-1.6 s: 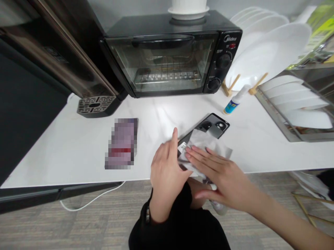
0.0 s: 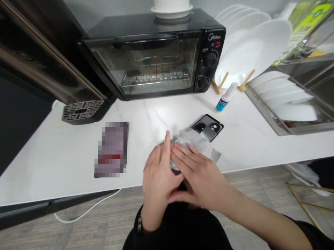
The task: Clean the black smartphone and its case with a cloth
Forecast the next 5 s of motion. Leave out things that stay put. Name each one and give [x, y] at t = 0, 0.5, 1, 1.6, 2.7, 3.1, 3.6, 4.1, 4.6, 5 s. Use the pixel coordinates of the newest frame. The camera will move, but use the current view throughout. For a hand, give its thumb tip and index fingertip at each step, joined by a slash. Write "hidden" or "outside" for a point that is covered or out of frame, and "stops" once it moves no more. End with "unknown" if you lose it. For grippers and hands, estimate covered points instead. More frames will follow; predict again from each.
black smartphone: [202, 132] [188, 146] [193, 142] [193, 142] [196, 134] [200, 127] [188, 141] [189, 140] [195, 138] [197, 136]
grey cleaning cloth: [194, 145] [212, 131] [217, 134] [212, 135] [199, 143] [192, 137] [208, 130] [203, 141] [185, 157] [184, 149]
left hand: [179, 160]/[169, 132] [184, 162]/[170, 132] [187, 162]/[170, 131] [188, 162]/[171, 131] [181, 161]/[165, 130] [174, 158]/[164, 131] [185, 161]/[163, 130] [183, 160]/[163, 130] [179, 160]/[163, 130] [177, 159]/[164, 131]
right hand: [171, 196]/[171, 153] [181, 163]/[187, 131] [199, 150]/[204, 125] [194, 152]/[201, 124] [185, 166]/[181, 139] [171, 160]/[168, 136] [190, 153]/[193, 124] [192, 165]/[191, 132] [178, 198]/[173, 153] [165, 186]/[168, 143]

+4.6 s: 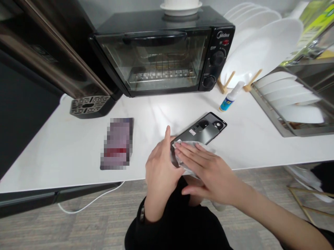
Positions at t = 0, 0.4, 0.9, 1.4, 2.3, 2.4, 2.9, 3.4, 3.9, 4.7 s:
black smartphone: [199, 135] [201, 133] [187, 142] [194, 138] [190, 143] [206, 131] [211, 126] [193, 140] [190, 145] [194, 142]
grey cleaning cloth: [189, 152] [188, 145] [197, 130] [208, 129] [206, 130] [188, 145] [196, 141] [211, 131] [202, 136] [208, 125]
left hand: [182, 155]/[168, 126] [180, 155]/[168, 127] [186, 156]/[169, 126] [190, 158]/[172, 126] [190, 158]/[175, 127] [184, 156]/[174, 127] [191, 158]/[177, 127] stops
right hand: [182, 190]/[177, 148] [168, 179]/[172, 138] [183, 148]/[192, 118] [192, 144]/[200, 118] [191, 156]/[196, 127] [180, 180]/[181, 142] [190, 169]/[188, 136] [201, 151]/[203, 125] [193, 152]/[194, 128] [199, 144]/[202, 120]

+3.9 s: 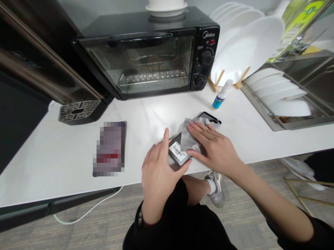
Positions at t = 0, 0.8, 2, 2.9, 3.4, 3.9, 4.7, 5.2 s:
black smartphone: [184, 146] [187, 143] [188, 141] [202, 127] [186, 142] [196, 135] [195, 132] [196, 128]
grey cleaning cloth: [195, 136] [200, 125] [202, 142] [190, 143] [201, 130] [190, 158] [188, 154] [182, 150]
left hand: [186, 158]/[167, 129] [186, 159]/[168, 129] [182, 159]/[167, 129] [183, 157]/[167, 129] [185, 159]/[167, 129] [180, 158]/[167, 129] [179, 160]/[165, 129] [175, 157]/[165, 130]
right hand: [188, 153]/[187, 129] [193, 144]/[195, 121] [199, 162]/[196, 135] [181, 169]/[181, 137] [194, 148]/[199, 121] [187, 185]/[185, 150] [185, 178]/[180, 150] [172, 177]/[171, 146]

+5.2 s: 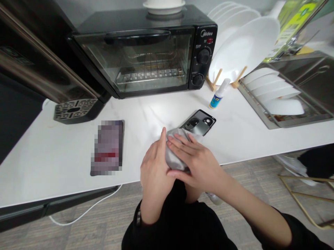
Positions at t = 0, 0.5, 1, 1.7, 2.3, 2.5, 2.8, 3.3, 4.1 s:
black smartphone: [194, 127] [184, 143] [186, 138] [197, 125] [195, 127] [181, 144] [198, 126] [182, 144] [198, 125]
grey cleaning cloth: [181, 148] [199, 129] [203, 134] [189, 141] [183, 145] [195, 127] [182, 143] [186, 127] [178, 141]
left hand: [173, 155]/[164, 129] [183, 158]/[166, 128] [183, 157]/[164, 128] [178, 155]/[164, 129] [181, 157]/[163, 129] [183, 156]/[164, 128] [180, 157]/[163, 129] [182, 156]/[163, 128] [177, 155]/[163, 129]
right hand: [170, 175]/[170, 144] [189, 143]/[193, 121] [193, 149]/[195, 125] [176, 171]/[175, 136] [173, 185]/[167, 143] [182, 150]/[184, 121] [172, 177]/[164, 140] [179, 130]/[180, 113] [170, 144]/[166, 126]

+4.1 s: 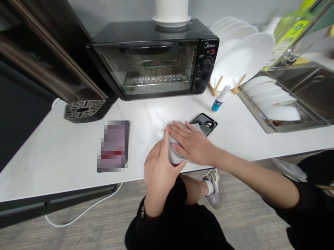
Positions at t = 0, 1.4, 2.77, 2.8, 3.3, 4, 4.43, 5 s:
black smartphone: [200, 127] [193, 119] [180, 141] [180, 141] stops
grey cleaning cloth: [181, 142] [178, 137] [182, 128] [182, 129] [181, 131] [184, 128] [184, 128] [178, 133]
right hand: [174, 144]/[169, 128] [171, 140]/[162, 128] [176, 129]/[169, 118] [175, 131]/[168, 120] [176, 128]/[168, 118] [180, 122]/[178, 119] [179, 125]/[176, 118] [173, 132]/[170, 130]

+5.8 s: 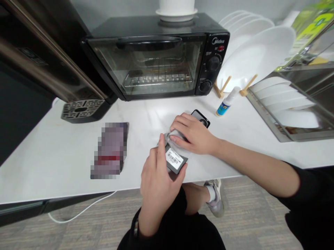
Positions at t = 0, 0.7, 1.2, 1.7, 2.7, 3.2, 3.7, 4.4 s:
black smartphone: [180, 150] [177, 143] [178, 143] [172, 149] [177, 128] [165, 150] [176, 143] [178, 141]
grey cleaning cloth: [176, 137] [182, 129] [182, 128] [171, 139] [165, 163] [173, 140] [180, 128] [181, 126]
left hand: [182, 161]/[160, 134] [174, 160]/[150, 137] [175, 159]/[171, 152] [171, 159]/[168, 156] [168, 161]/[167, 161] [169, 158]/[165, 158] [171, 155]/[165, 153] [172, 155]/[166, 151]
right hand: [170, 139]/[171, 134] [181, 114]/[185, 125] [185, 114]/[185, 126] [172, 147]/[168, 132] [167, 183]/[149, 156] [168, 154]/[162, 133] [180, 119]/[180, 123] [184, 115]/[185, 125]

